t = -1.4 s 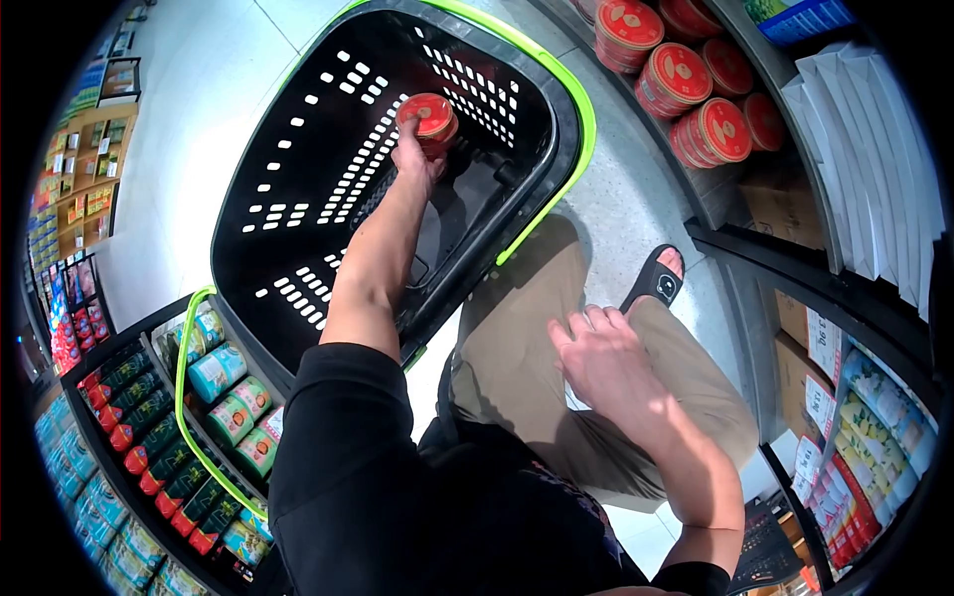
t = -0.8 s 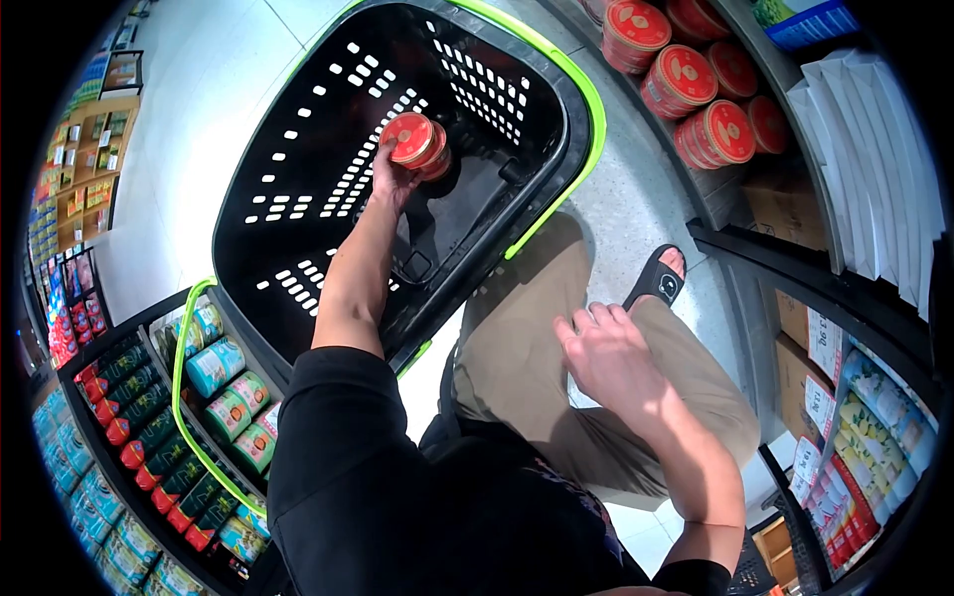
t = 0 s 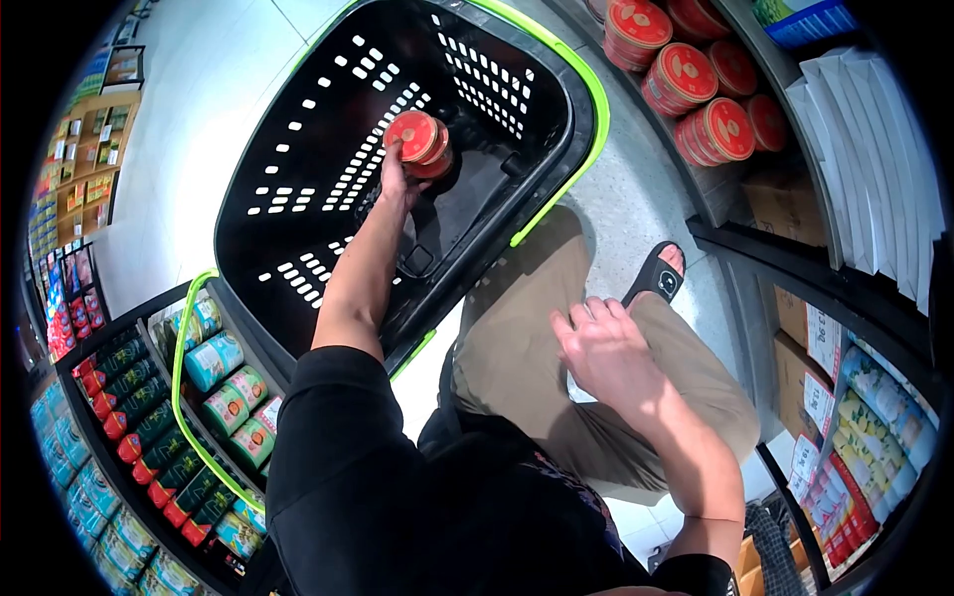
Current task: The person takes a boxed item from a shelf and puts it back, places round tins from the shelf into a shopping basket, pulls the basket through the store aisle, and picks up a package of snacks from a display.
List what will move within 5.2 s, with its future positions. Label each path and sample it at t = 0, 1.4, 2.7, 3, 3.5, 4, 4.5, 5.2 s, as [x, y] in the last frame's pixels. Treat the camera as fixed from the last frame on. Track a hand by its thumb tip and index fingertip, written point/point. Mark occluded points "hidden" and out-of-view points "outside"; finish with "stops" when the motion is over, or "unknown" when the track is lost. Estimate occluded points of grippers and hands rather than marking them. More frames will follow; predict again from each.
stack of round red tins: [419, 143] [464, 116] stops
left hand: [397, 140]/[407, 146] [415, 122]/[444, 128] [579, 203]/[565, 121] [557, 188]/[559, 117] [568, 156]/[557, 94] [583, 128]/[557, 72] [307, 480]/[299, 467] [365, 546]/[346, 522]
right hand: [574, 348]/[568, 315] [571, 350]/[564, 321] [556, 338]/[539, 304] unknown

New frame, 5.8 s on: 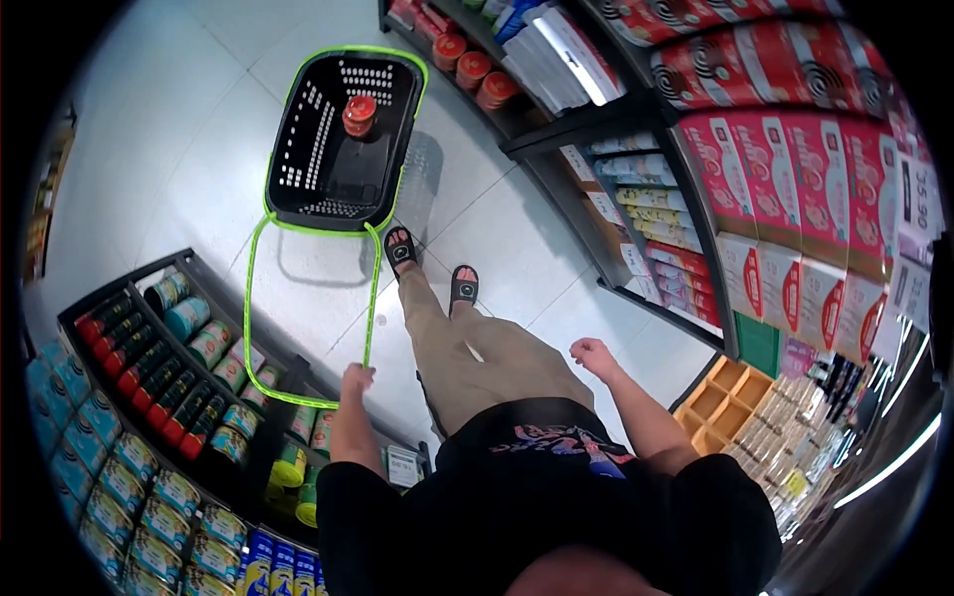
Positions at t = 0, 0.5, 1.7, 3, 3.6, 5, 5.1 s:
stack of round red tins: [359, 115] [389, 132] [395, 347] [570, 431] [588, 412] [655, 416] [670, 426]
black shopping basket with green handle: [344, 142] [352, 144] [376, 262] [458, 308] [482, 313] [578, 369] [596, 381]
left hand: [371, 369]/[367, 377] [367, 412]/[351, 408] [459, 478]/[457, 463] [578, 437]/[570, 442] [598, 419]/[596, 422] [657, 427]/[647, 427] [668, 436]/[657, 436]
right hand: [571, 350]/[571, 352] [536, 332]/[534, 328] [467, 474]/[466, 463] [603, 464]/[606, 455] [603, 469]/[602, 462] [685, 439]/[682, 435] [688, 439]/[685, 436]

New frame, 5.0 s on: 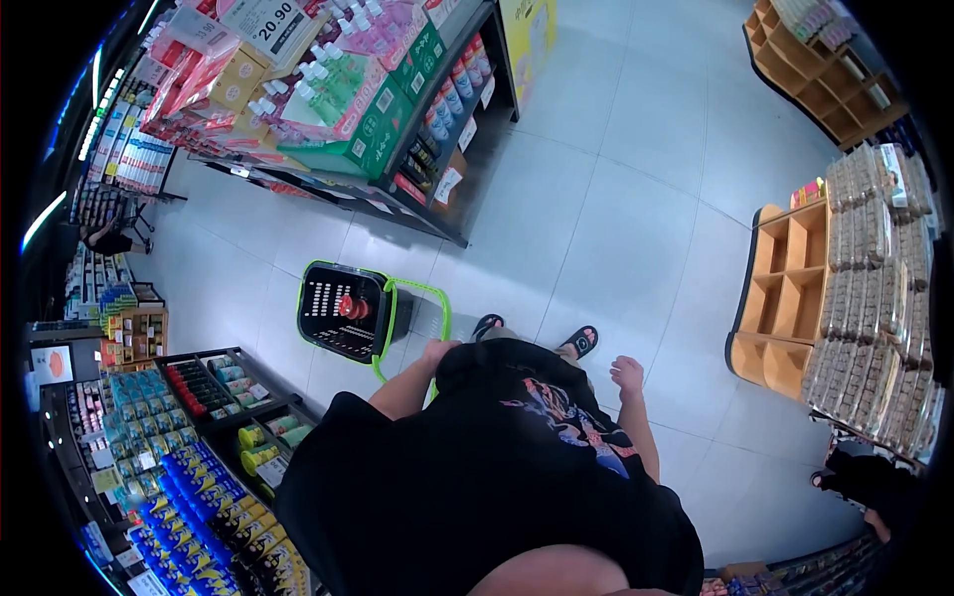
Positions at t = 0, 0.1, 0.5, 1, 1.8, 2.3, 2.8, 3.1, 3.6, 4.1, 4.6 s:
stack of round red tins: [353, 307] [366, 310] [398, 313] [440, 284] [485, 225] [559, 187] [624, 150] [624, 145] [628, 111] [647, 77] [671, 49]
black shopping basket with green handle: [347, 311] [360, 313] [394, 318] [436, 291] [483, 229] [557, 190] [622, 151] [620, 144] [620, 108] [640, 74] [664, 45]
left hand: [459, 341]/[456, 348] [473, 345]/[468, 353] [501, 344]/[493, 351] [566, 301]/[574, 305] [606, 217]/[604, 224] [656, 189]/[655, 197] [694, 156]/[690, 160] [676, 134]/[677, 138] [662, 85]/[663, 87] [656, 60]/[659, 62] [672, 37]/[676, 41]
right hand: [617, 359]/[617, 355] [637, 358]/[635, 357] [648, 368]/[646, 367] [664, 324]/[661, 325] [705, 219]/[703, 221] [742, 179]/[738, 180] [751, 178]/[748, 180] [749, 155]/[746, 158] [747, 107]/[744, 111] [724, 72]/[722, 74] [733, 50]/[731, 54]

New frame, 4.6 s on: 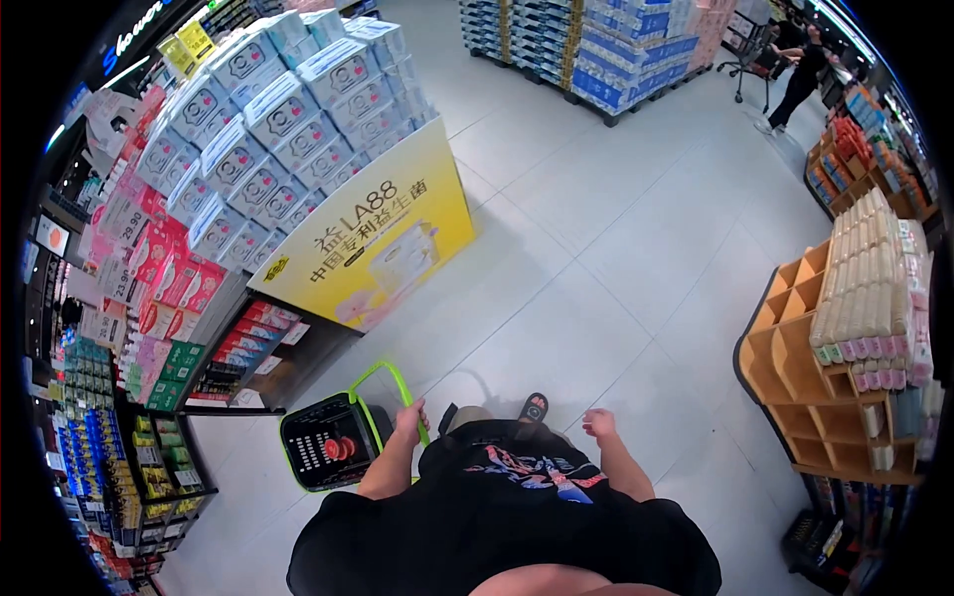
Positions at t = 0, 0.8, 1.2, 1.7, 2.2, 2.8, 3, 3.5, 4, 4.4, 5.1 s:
stack of round red tins: [338, 448] hidden hidden hidden hidden hidden hidden [654, 178] [672, 179] [662, 181] [653, 139]
black shopping basket with green handle: [329, 443] [363, 379] [390, 321] [467, 269] [553, 212] [588, 178] [570, 194] [646, 171] [665, 172] [651, 170] [643, 119]
left hand: [425, 399]/[421, 409] [476, 330]/[472, 336] [489, 284]/[488, 289] [537, 242]/[537, 246] [601, 197]/[601, 202] [626, 180]/[628, 184] [613, 193]/[615, 195] [675, 170]/[677, 173] [689, 168]/[687, 177] [681, 170]/[675, 176] [649, 109]/[652, 111]
right hand: [586, 412]/[584, 412] [608, 351]/[606, 353] [626, 273]/[624, 274] [664, 243]/[662, 246] [769, 73]/[769, 62] [815, 54]/[811, 44] [816, 50]/[813, 42] [829, 60]/[828, 54] [749, 147]/[743, 144] [748, 131]/[744, 130] [701, 80]/[695, 78]

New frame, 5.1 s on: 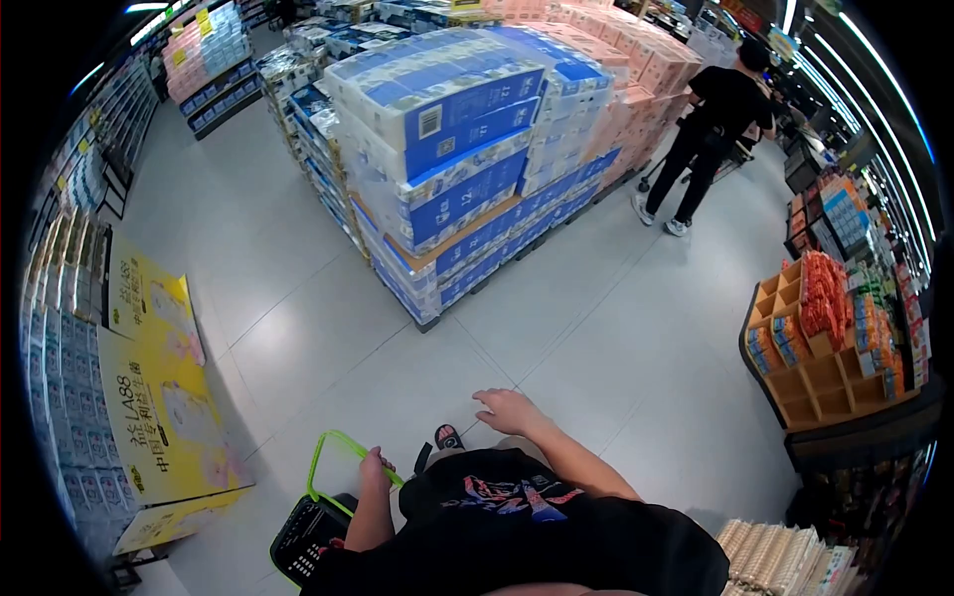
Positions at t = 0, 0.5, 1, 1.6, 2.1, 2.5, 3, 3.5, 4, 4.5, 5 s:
stack of round red tins: [332, 558] [320, 526] [301, 511] [255, 490] [243, 427] [230, 371] [210, 349] [189, 340] [180, 311] [191, 273] [196, 224]
black shopping basket with green handle: [312, 539] [315, 527] [301, 511] [252, 490] [232, 432] [217, 371] [203, 354] [188, 342] [182, 309] [193, 270] [196, 224]
left hand: [377, 447]/[379, 454] [389, 454]/[389, 462] [371, 412]/[377, 425] [291, 384]/[292, 393] [254, 358]/[257, 363] [243, 310]/[243, 313] [233, 283]/[234, 284] [214, 265]/[216, 266] [208, 238]/[217, 241] [216, 196]/[223, 198] [215, 172]/[219, 177]
right hand: [479, 419]/[475, 402] [450, 379]/[440, 367] [380, 339]/[373, 334] [286, 315]/[282, 311] [280, 261]/[280, 260] [265, 190]/[267, 190] [249, 199]/[251, 200] [191, 199]/[191, 202] [186, 209]/[186, 219] [188, 204]/[189, 214] [209, 171]/[209, 177]

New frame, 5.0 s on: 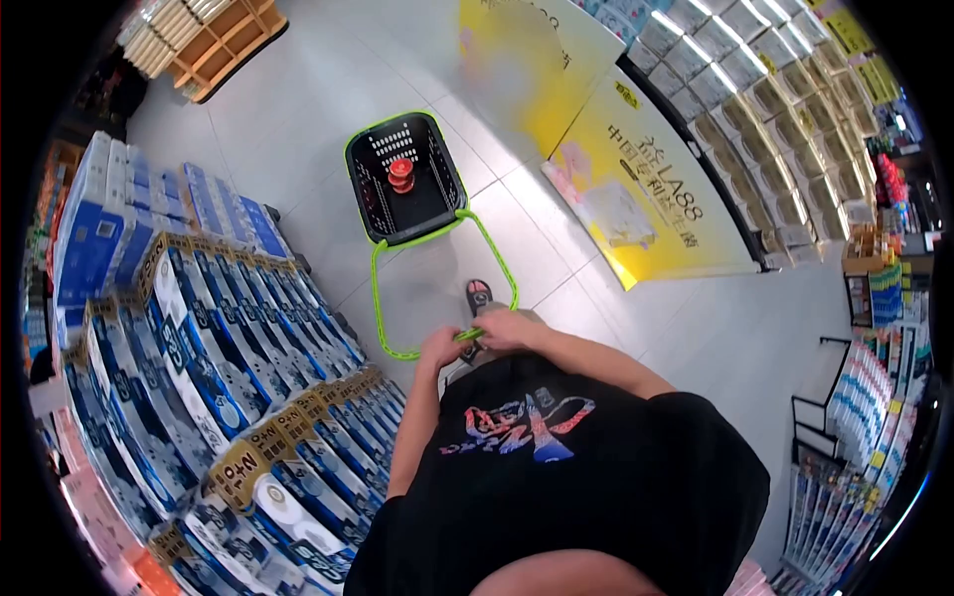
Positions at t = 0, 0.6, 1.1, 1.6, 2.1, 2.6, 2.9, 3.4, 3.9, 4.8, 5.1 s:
stack of round red tins: [401, 174] [442, 218] [452, 268] [450, 338] [443, 401] [466, 426] [483, 425] [467, 404] [469, 397] [468, 396] [469, 406]
black shopping basket with green handle: [405, 179] [444, 229] [457, 272] [456, 337] [453, 400] [474, 425] [489, 425] [474, 402] [475, 395] [473, 394] [475, 403]
left hand: [470, 345]/[462, 340] [526, 407]/[515, 402] [533, 417]/[523, 413] [521, 441]/[514, 441] [518, 487]/[515, 484] [560, 493]/[557, 493] [579, 492]/[574, 493] [579, 505]/[570, 497] outside outside outside
right hand: [481, 344]/[477, 330] [550, 387]/[541, 375] [560, 397]/[552, 391] [547, 429]/[542, 421] [547, 466]/[535, 467] [589, 486]/[577, 481] [608, 475]/[591, 479] [611, 442]/[603, 441] [609, 439]/[601, 439] [608, 435]/[600, 433] [603, 447]/[596, 443]

